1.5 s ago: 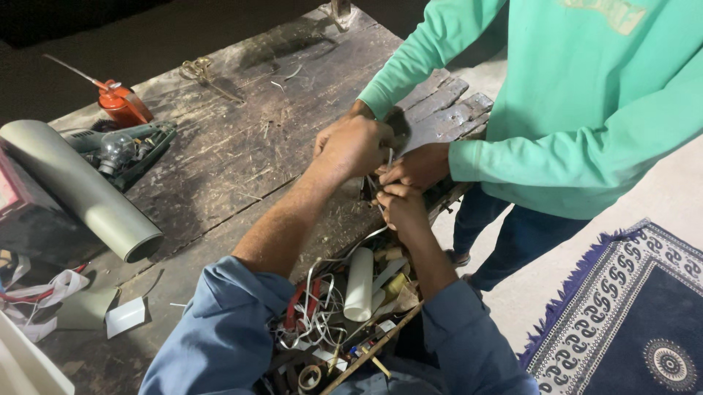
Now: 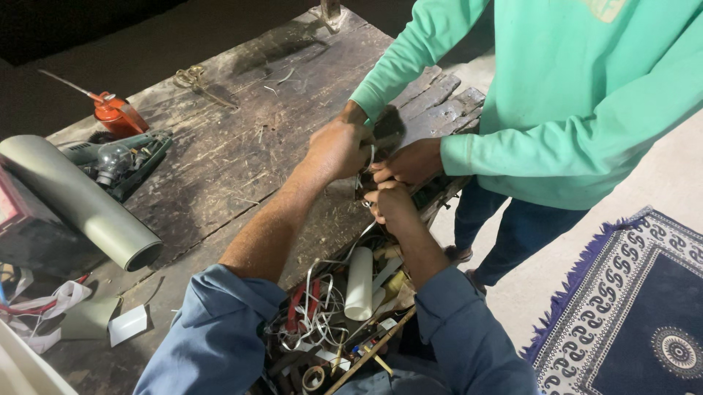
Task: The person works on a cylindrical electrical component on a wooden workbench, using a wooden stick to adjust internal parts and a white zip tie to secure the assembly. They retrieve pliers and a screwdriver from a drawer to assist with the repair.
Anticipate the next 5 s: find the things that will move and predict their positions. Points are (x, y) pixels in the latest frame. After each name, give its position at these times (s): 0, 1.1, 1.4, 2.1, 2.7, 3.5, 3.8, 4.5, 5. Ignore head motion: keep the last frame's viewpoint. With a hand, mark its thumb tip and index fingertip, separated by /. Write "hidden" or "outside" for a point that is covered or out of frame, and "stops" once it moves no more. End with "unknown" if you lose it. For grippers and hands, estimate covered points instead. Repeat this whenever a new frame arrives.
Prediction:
cylindrical metal motor stator: (360, 184) (349, 186) (348, 185) (348, 187) (362, 186) (341, 178) stops
long white tie strip: (371, 202) (368, 208) (369, 222) (369, 223) (370, 221) (350, 151) (312, 202) (310, 197) (360, 177)
left hand: (361, 151)/(370, 143) (361, 146)/(365, 138) (360, 145)/(368, 139) (361, 148)/(366, 140) (350, 163)/(378, 137) (334, 109)/(350, 80) (321, 97)/(337, 66) (290, 121)/(279, 107) (353, 194)/(358, 200)
right hand: (362, 190)/(371, 193) (364, 195)/(365, 190) (363, 189)/(364, 192) (361, 192)/(372, 192) (361, 189)/(370, 181) (394, 173)/(391, 167) (375, 140)/(370, 125) (326, 121)/(323, 110) (330, 141)/(324, 135)

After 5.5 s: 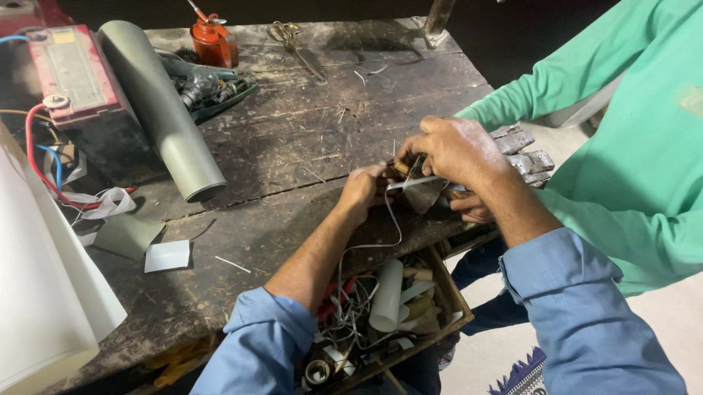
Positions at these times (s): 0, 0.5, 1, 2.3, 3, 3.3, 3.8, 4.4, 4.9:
long white tie strip: (392, 214) (396, 214) (397, 219) (392, 214) (390, 214) (395, 215) (402, 224) (386, 230) (389, 233)
left hand: (385, 159)/(396, 170) (404, 181)/(409, 180) (409, 181)/(410, 182) (382, 158)/(383, 159) (394, 175)/(398, 171) (399, 182)/(403, 182) (396, 189)/(402, 185) (394, 193)/(402, 190) (396, 193)/(401, 192)
right hand: (420, 170)/(401, 154) (424, 167)/(411, 166) (419, 180)/(408, 175) (402, 162)/(395, 158) (414, 152)/(410, 144) (415, 164)/(407, 164) (412, 199)/(425, 166) (418, 219)/(428, 175) (410, 225)/(419, 160)

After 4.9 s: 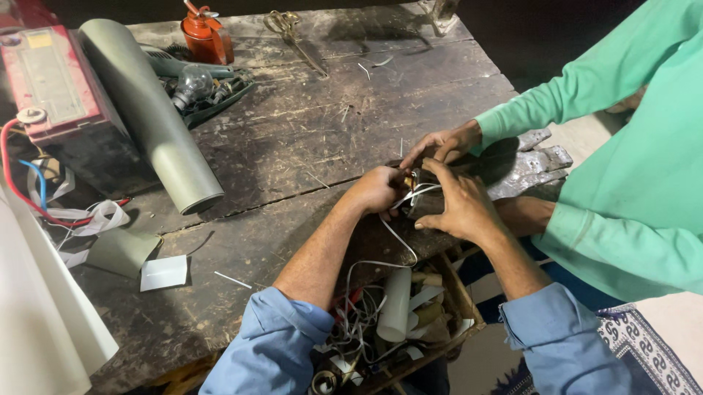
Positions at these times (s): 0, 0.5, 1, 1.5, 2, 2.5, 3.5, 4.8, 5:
long white tie strip: (397, 234) (396, 232) (395, 233) (395, 232) (399, 226) (403, 224) (431, 217) (411, 218) (396, 213)
left hand: (404, 193)/(409, 191) (403, 190)/(407, 184) (403, 192)/(405, 185) (409, 191)/(411, 188) (409, 184)/(407, 179) (404, 185)/(408, 178) (411, 140)/(421, 142) (433, 164)/(430, 148) (439, 170)/(439, 155)
right hand: (419, 228)/(429, 159) (419, 230)/(426, 161) (418, 231)/(422, 162) (418, 229)/(423, 161) (417, 175)/(422, 167) (426, 160)/(431, 161) (448, 198)/(454, 172) (461, 171)/(458, 161) (442, 170)/(445, 160)

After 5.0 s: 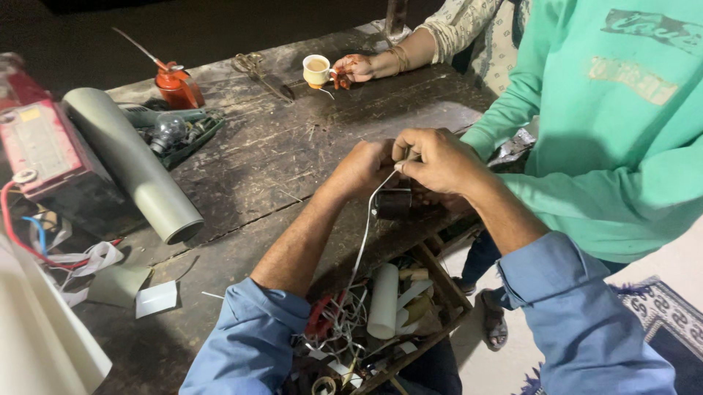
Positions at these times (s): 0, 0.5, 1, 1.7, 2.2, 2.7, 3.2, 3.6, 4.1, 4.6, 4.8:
long white tie strip: (368, 215) (348, 190) (349, 191) (337, 187) (389, 219) (359, 202) (314, 220) (303, 223) (313, 222) (299, 240) (302, 240)
left hand: (402, 170)/(399, 155) (395, 177)/(393, 176) (397, 175)/(395, 171) (393, 165)/(385, 164) (391, 177)/(392, 175) (389, 173)/(395, 169) (358, 196)/(355, 190) (344, 166)/(356, 178) (353, 158)/(348, 178) (359, 181)/(355, 198) (358, 173)/(357, 192)
right hand: (401, 168)/(403, 159) (425, 136)/(415, 111) (406, 165)/(400, 158) (404, 158)/(405, 163) (412, 164)/(404, 149) (404, 170)/(402, 158) (413, 173)/(414, 176) (388, 159)/(383, 165) (383, 160)/(384, 169) (388, 158)/(386, 170) (379, 167)/(380, 178)

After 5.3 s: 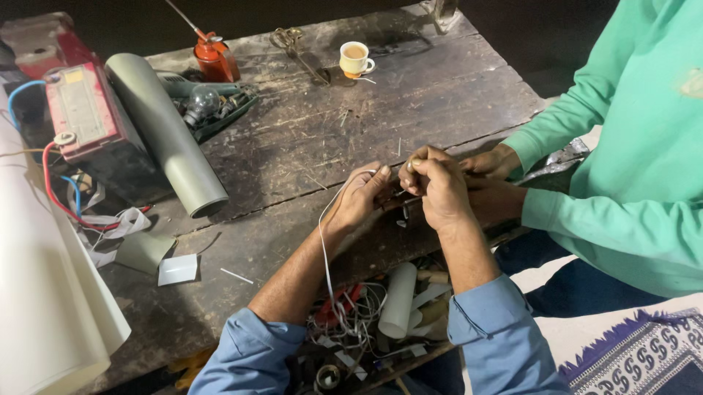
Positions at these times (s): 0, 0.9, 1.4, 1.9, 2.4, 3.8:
long white tie strip: (321, 225) (310, 229) (401, 219) (413, 228) (432, 230) (421, 197)
left hand: (387, 169)/(388, 185) (380, 177)/(376, 197) (391, 193)/(395, 185) (402, 178)/(398, 176) (399, 183)/(397, 182) (384, 173)/(392, 180)
right hand: (418, 163)/(414, 170) (425, 166)/(424, 176) (428, 158)/(421, 165) (402, 184)/(405, 167) (395, 189)/(383, 182) (428, 178)/(432, 176)

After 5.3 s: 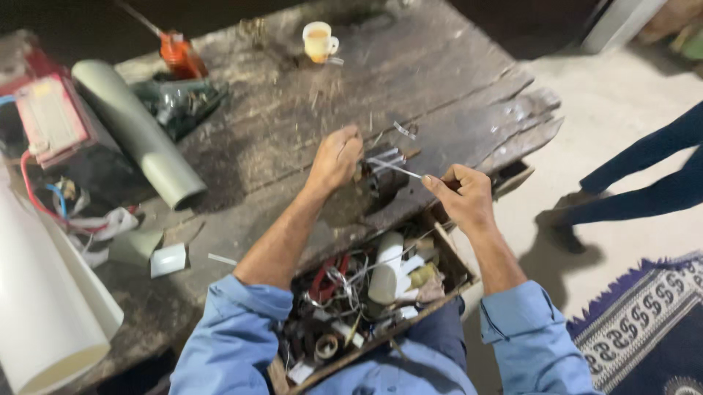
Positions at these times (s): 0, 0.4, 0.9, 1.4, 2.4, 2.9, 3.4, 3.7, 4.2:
long white tie strip: (409, 173) (419, 201) (423, 205) (423, 205) (423, 205) (423, 205) (423, 205) (423, 205) (363, 202)
yellow-handled screwdriver: hidden hidden hidden hidden (456, 253) (475, 257) (497, 261) (633, 253) (451, 259)
left hand: (356, 140)/(357, 150) (376, 157)/(371, 155) (297, 220)/(287, 213) (343, 367)/(328, 352) (318, 365)/(317, 360) (315, 360)/(316, 353) (371, 205)/(372, 169) (401, 201)/(389, 148) (370, 153)/(376, 145)
right hand: (427, 178)/(445, 192) (380, 268)/(377, 256) (481, 275)/(481, 271) (450, 241)/(450, 233) (446, 256)/(458, 253) (431, 312)/(416, 295) (542, 253)/(527, 242) (658, 284)/(666, 266) (470, 301)/(459, 284)

